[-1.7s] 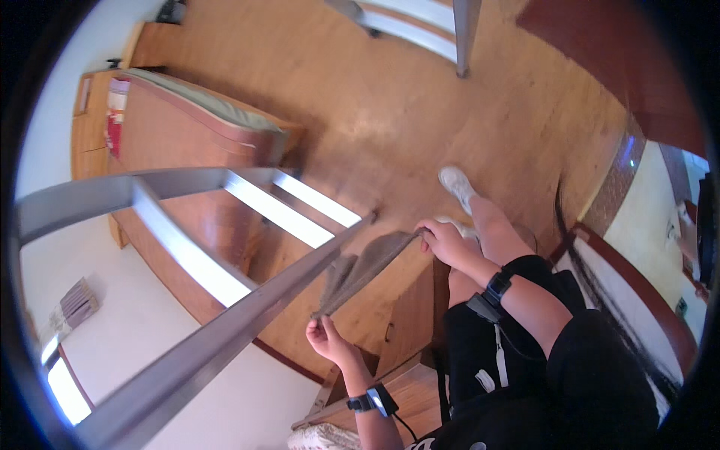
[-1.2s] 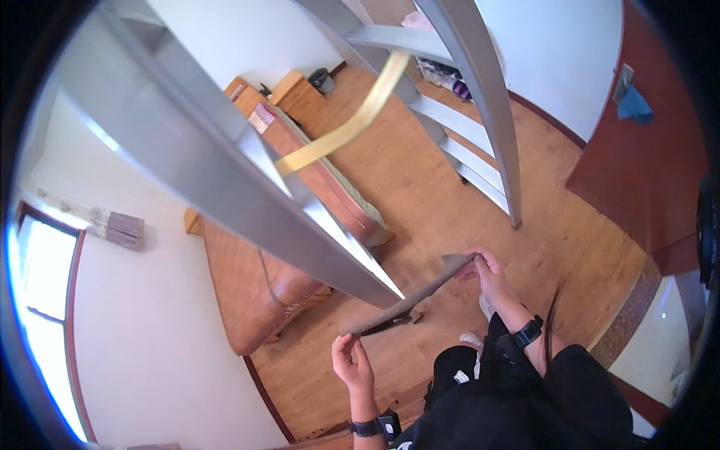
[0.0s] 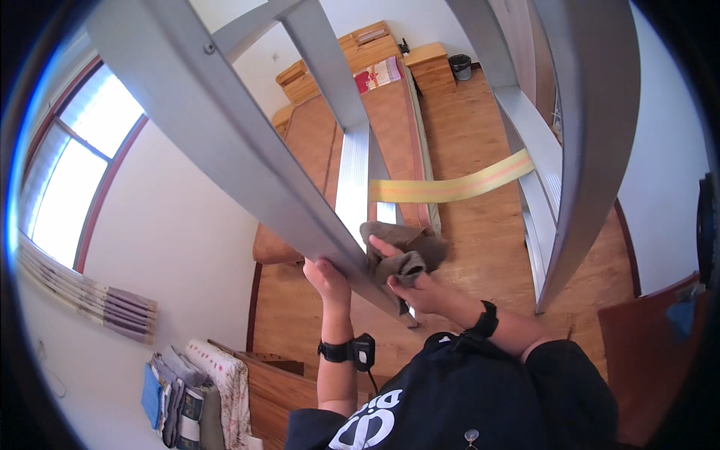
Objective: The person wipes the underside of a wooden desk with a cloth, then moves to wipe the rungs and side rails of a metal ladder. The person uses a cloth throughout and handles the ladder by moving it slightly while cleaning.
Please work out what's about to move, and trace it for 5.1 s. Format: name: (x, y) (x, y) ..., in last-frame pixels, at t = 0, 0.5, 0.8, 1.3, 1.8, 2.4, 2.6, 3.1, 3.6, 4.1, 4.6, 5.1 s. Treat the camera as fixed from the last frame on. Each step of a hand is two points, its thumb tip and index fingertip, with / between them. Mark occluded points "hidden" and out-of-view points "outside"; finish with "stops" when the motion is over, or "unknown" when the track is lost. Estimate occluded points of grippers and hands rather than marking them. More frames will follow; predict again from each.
gray-brown cleaning cloth: (403, 250) (388, 160) (390, 172) (373, 159) (387, 72) (383, 95) (364, 94) (177, 60) (234, 71) (261, 141) (324, 177) (388, 193)
left hand: (318, 261)/(323, 233) (318, 264)/(329, 234) (316, 267)/(331, 237) (323, 269)/(335, 241) (327, 274)/(335, 247) (328, 260)/(342, 242) (317, 250)/(331, 230) (339, 237)/(336, 228) (356, 230)/(350, 224) (354, 229)/(346, 224) (350, 225)/(345, 221) (345, 223)/(348, 218)
right hand: (389, 276)/(381, 236) (364, 166)/(366, 164) (359, 156)/(362, 146) (350, 150)/(347, 127) (343, 92)/(330, 67) (370, 105)/(348, 88) (366, 109)/(346, 78) (201, 138)/(167, 102) (249, 99)/(201, 105) (282, 170)/(243, 176) (328, 190)/(281, 205) (368, 197)/(329, 202)

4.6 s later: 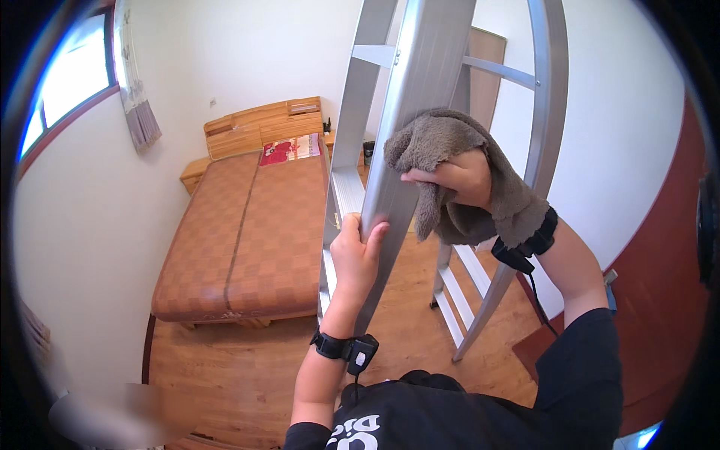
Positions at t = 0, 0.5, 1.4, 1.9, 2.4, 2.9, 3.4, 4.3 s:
gray-brown cleaning cloth: (456, 152) (468, 175) (455, 172) (445, 274) (482, 317) (459, 286) (494, 241) (471, 214)
left hand: (386, 222)/(367, 226) (383, 220)/(368, 224) (371, 219)/(356, 224) (416, 288)/(412, 265) (466, 325)/(466, 319) (460, 267)/(467, 259) (495, 248)/(498, 235) (462, 183)/(457, 186)
right hand: (428, 169)/(407, 165) (439, 184)/(433, 175) (435, 158)/(438, 153) (442, 247)/(449, 239) (507, 283)/(502, 285) (520, 269)/(532, 263) (542, 218)/(529, 211) (545, 224)/(529, 217)

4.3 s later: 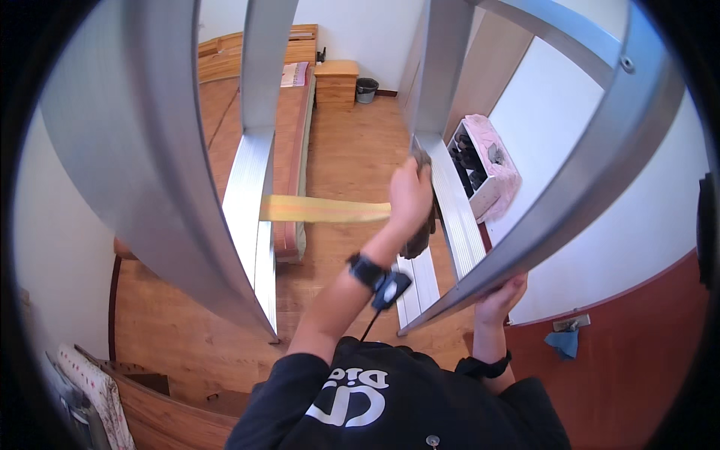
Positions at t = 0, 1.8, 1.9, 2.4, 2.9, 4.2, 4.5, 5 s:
gray-brown cleaning cloth: (425, 214) (379, 315) (394, 353) (400, 328) (413, 308) (410, 310) (408, 330) (438, 355)
left hand: (424, 169)/(416, 170) (379, 306)/(392, 299) (393, 350)/(410, 343) (396, 301)/(401, 294) (419, 311)/(417, 307) (412, 311)/(412, 300) (407, 333)/(413, 324) (435, 354)/(439, 350)
right hand: (518, 277)/(502, 249) (426, 337)/(446, 321) (374, 364)/(399, 339) (437, 336)/(455, 320) (491, 278)/(473, 268) (488, 285)/(472, 266) (481, 282)/(465, 263) (428, 362)/(433, 339)

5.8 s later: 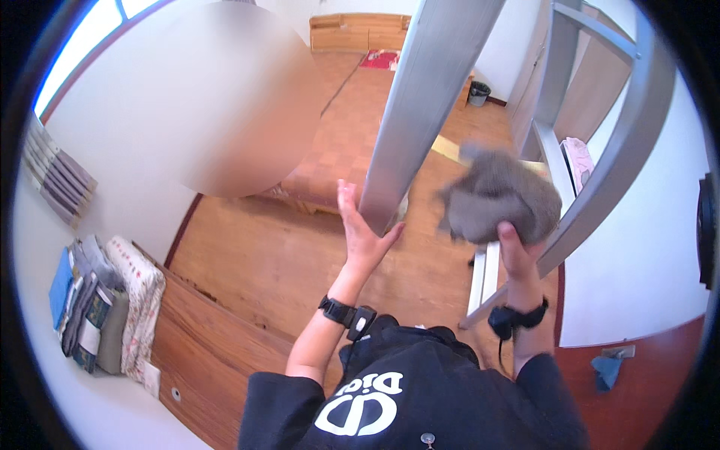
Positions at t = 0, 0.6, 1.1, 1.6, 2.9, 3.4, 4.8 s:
gray-brown cleaning cloth: (498, 200) (448, 4) hidden outside outside hidden (610, 155)
left hand: (402, 224)/(358, 188) (388, 213)/(353, 188) (389, 202)/(361, 174) (396, 182)/(357, 149) (453, 71)/(409, 44) (460, 71)/(413, 44) (444, 70)/(405, 46)
right hand: (496, 226)/(508, 188) (405, 35)/outside unknown

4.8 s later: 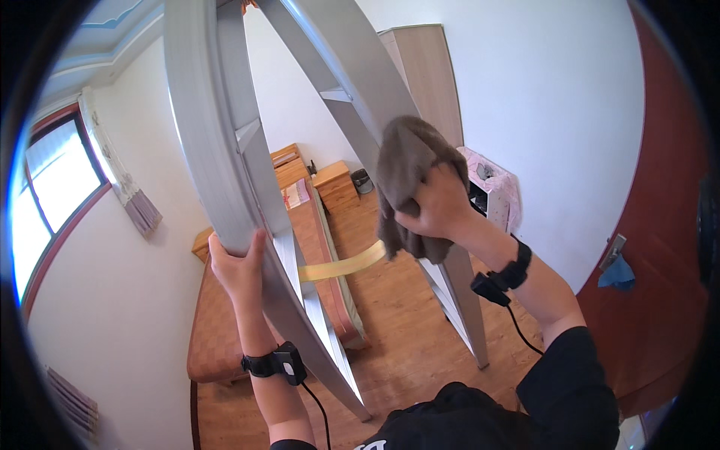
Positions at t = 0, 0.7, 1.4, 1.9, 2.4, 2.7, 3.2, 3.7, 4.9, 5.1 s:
gray-brown cleaning cloth: (412, 174) (455, 278) (437, 263) (473, 340) (453, 309) (453, 333) (494, 282) (477, 186) (383, 203) (377, 211)
left hand: (259, 232)/(231, 231) (228, 236)/(200, 234) (370, 211)/(357, 210) (394, 195)/(354, 198) (373, 206)/(358, 212) (363, 212)/(359, 231) (454, 224)/(446, 213) (437, 225)/(433, 214) (379, 182)/(358, 211) (380, 183)/(360, 206)
right hand: (392, 201)/(392, 172) (447, 293)/(450, 264) (434, 288)/(431, 266) (470, 356)/(465, 347) (456, 326)/(444, 316) (462, 351)/(450, 345) (499, 291)/(494, 294) (498, 194)/(485, 194) (410, 202)/(390, 206) (405, 207)/(384, 210)

